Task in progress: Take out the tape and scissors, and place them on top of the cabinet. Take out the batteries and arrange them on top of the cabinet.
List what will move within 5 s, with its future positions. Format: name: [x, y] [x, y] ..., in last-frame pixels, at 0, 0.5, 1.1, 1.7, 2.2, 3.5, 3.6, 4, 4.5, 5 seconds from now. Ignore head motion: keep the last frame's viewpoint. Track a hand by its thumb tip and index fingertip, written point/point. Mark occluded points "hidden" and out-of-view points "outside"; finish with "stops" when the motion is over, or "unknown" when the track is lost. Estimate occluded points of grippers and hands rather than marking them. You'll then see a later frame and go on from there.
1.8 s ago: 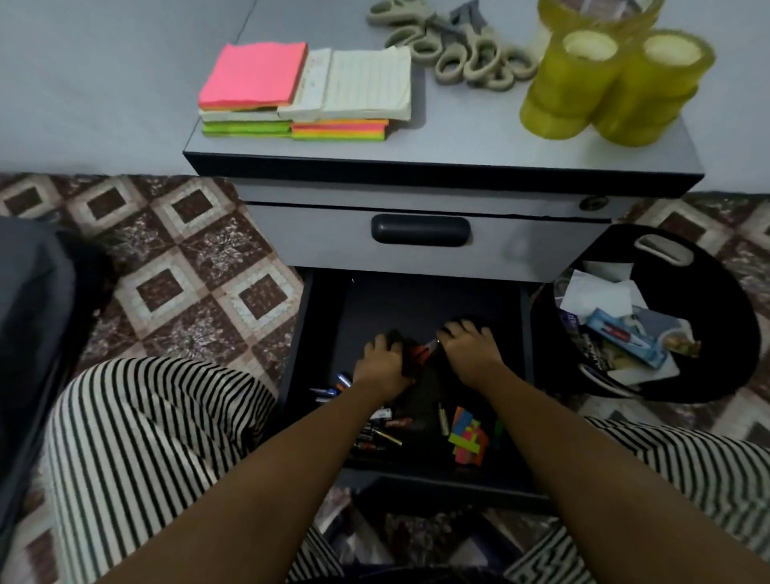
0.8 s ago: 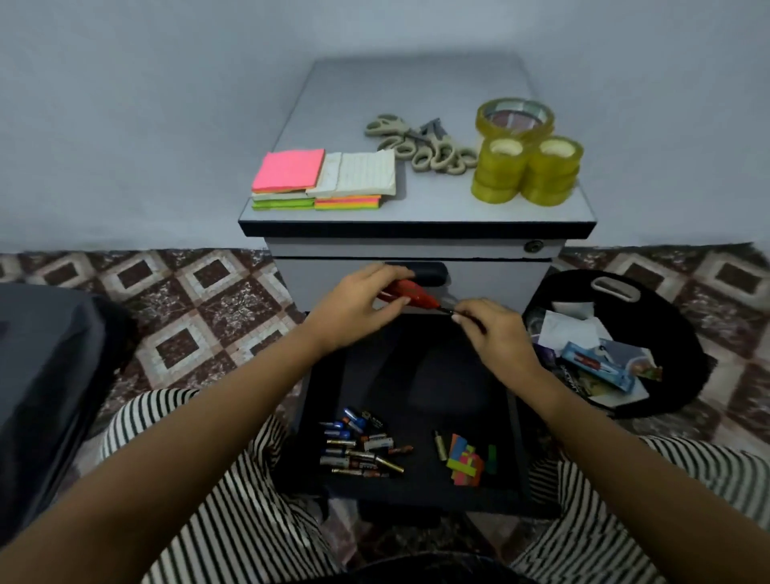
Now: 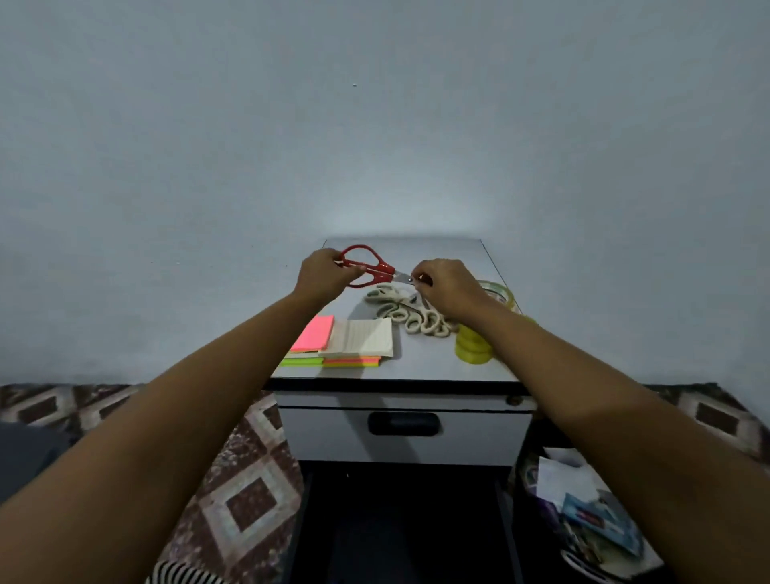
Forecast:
red-handled scissors: [380, 272] [379, 296] [377, 305] stops
white battery: outside outside outside outside outside outside outside outside [425, 350] [425, 332]
bunch of gold and red batteries: hidden hidden hidden hidden hidden outside outside outside [451, 352] [447, 340]
left hand: [363, 265]/[347, 262] [365, 293]/[340, 300] [365, 289]/[366, 284] [373, 572]/[377, 570] outside outside outside outside [436, 365]/[422, 372] [437, 350]/[424, 347]
right hand: [418, 279]/[414, 274] [414, 295]/[410, 293] [394, 301]/[391, 292] outside/[385, 573] outside outside outside outside [445, 350]/[441, 348] [443, 345]/[445, 357]

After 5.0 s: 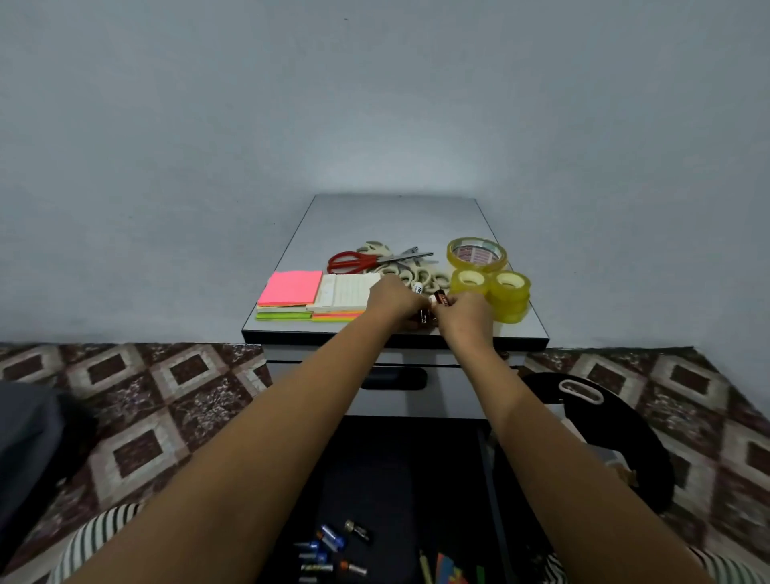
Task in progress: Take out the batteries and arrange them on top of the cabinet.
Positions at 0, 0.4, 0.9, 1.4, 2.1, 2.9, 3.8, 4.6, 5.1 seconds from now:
white battery: [416, 289] [418, 300] [415, 306] hidden hidden hidden [407, 298] stops
left hand: [428, 307]/[415, 302] [420, 311]/[418, 312] [421, 323]/[417, 321] [418, 310]/[408, 306] [408, 302]/[405, 310] [410, 300]/[406, 302] [331, 553]/[332, 552] [306, 565]/[314, 536] [311, 557]/[316, 542]
right hand: [434, 303]/[436, 314] [437, 309]/[445, 297] [449, 312]/[444, 309] [449, 308]/[447, 311] [449, 311]/[445, 311] [444, 303]/[444, 301] [359, 568]/[360, 560] [358, 573]/[357, 571] outside

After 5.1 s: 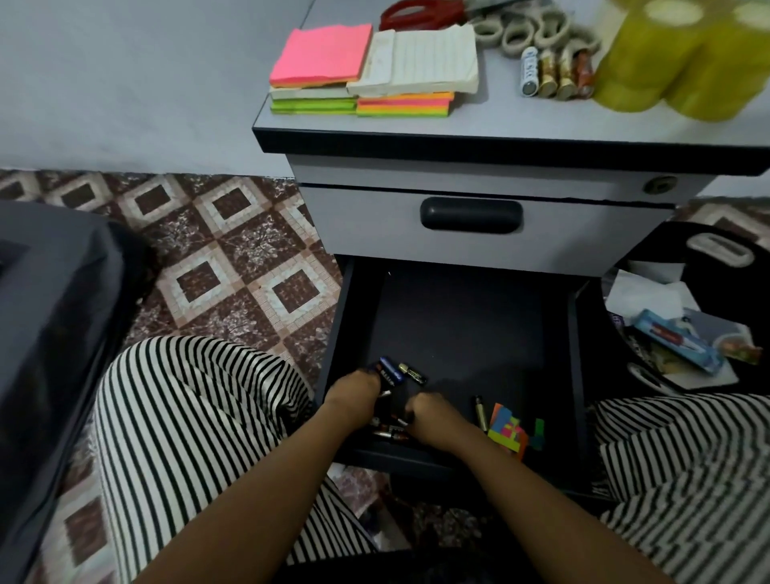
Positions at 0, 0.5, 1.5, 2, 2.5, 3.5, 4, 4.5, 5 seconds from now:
blue and gold battery pair: [383, 393] [389, 396] [414, 326] [538, 110] [535, 119] [551, 110] [539, 112] [540, 100] [540, 100]
pair of orange-tipped batteries: [403, 420] [401, 420] [454, 317] [628, 82] [576, 113] [576, 119] [570, 107] [574, 112] [574, 112]
left hand: [364, 391]/[368, 378] [372, 392]/[374, 390] [418, 328]/[419, 323] [554, 99]/[546, 98] [559, 94]/[533, 120] [557, 86]/[546, 86] [549, 115]/[549, 95] [536, 125]/[541, 103] [394, 351]/[399, 343]
right hand: [406, 423]/[415, 427] [395, 425]/[403, 428] [449, 332]/[444, 325] [617, 87]/[603, 133] [587, 112]/[585, 110] [587, 140]/[590, 111] [583, 124]/[583, 111] [587, 138]/[601, 104] [443, 358]/[444, 336]

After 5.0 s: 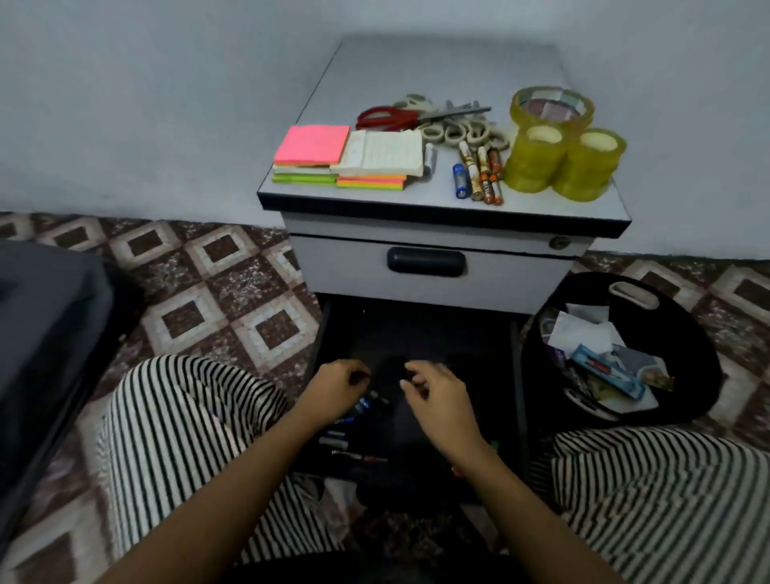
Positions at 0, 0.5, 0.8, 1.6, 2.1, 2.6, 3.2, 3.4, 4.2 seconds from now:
blue battery: hidden hidden hidden [372, 395] [441, 196] [450, 184] stops
black and copper battery: [374, 459] hidden hidden [401, 411] [481, 210] [467, 138] [454, 151] [452, 156] [460, 156]
left hand: [363, 376]/[368, 370] [346, 436]/[344, 426] [356, 440]/[340, 415] [375, 376]/[378, 384] [446, 176]/[439, 179] [454, 158]/[434, 160] [416, 138]/[413, 140] [425, 149]/[423, 145] [437, 160]/[442, 156]
right hand: [404, 379]/[406, 362] [371, 452]/[376, 460] [383, 448]/[386, 456] [396, 397]/[398, 395] [478, 191]/[484, 181] [463, 116]/[467, 114] [458, 128]/[457, 126] [458, 132]/[452, 130] [451, 179]/[453, 179]

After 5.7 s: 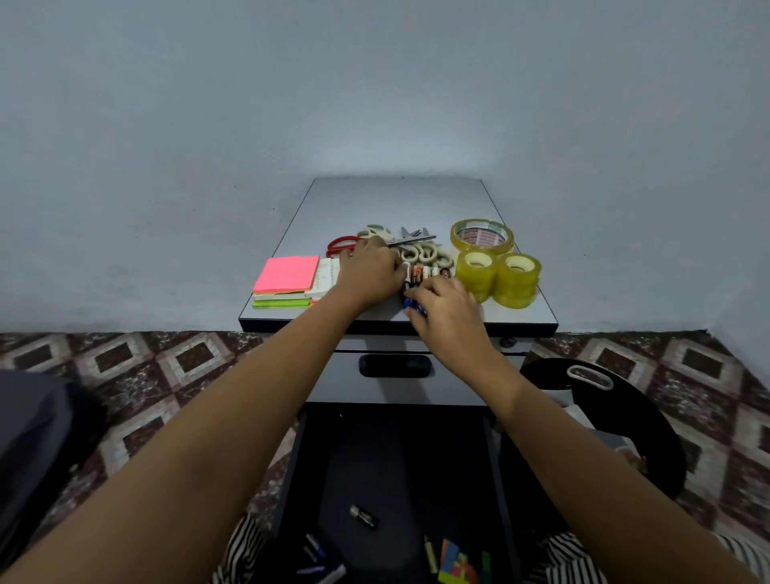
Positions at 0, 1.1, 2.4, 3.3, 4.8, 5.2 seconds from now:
white battery with dark lettering: [333, 574] [338, 572] [350, 519] hidden hidden [397, 298]
slim gold battery: outside outside [373, 525] [431, 275] [396, 278] [395, 274]
left hand: [403, 260]/[393, 264] [345, 562]/[324, 566] [348, 514]/[348, 519] [392, 282]/[385, 289] [394, 300]/[393, 293] [365, 423]/[366, 421]
right hand: [409, 310]/[410, 294] [377, 552]/[376, 546] [370, 529]/[371, 528] [430, 277]/[432, 275] [398, 262]/[404, 271] [375, 395]/[385, 405]

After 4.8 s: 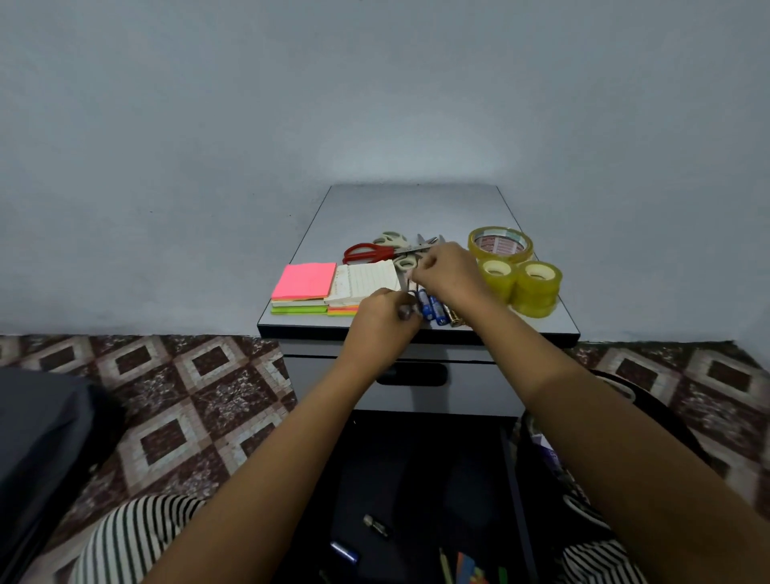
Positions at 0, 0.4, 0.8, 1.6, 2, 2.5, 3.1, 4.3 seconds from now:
blue battery: [344, 553] [344, 553] [349, 533] [355, 507] [363, 440] [401, 296] [399, 299] [398, 302]
black and gold battery: [377, 526] [377, 526] [377, 526] [373, 507] [397, 437] [437, 306] [425, 267] hidden
left hand: [412, 309]/[411, 302] [382, 433]/[382, 430] [347, 515]/[351, 514] [353, 514]/[349, 517] [367, 446]/[367, 438] [403, 299]/[400, 302] [414, 310]/[406, 308] [406, 315]/[401, 303]
right hand: [415, 271]/[421, 280] [392, 405]/[402, 415] [372, 527]/[375, 528] [377, 515]/[379, 518] [399, 451]/[399, 444] [435, 315]/[440, 309] [417, 265]/[417, 260] [436, 279]/[430, 279]

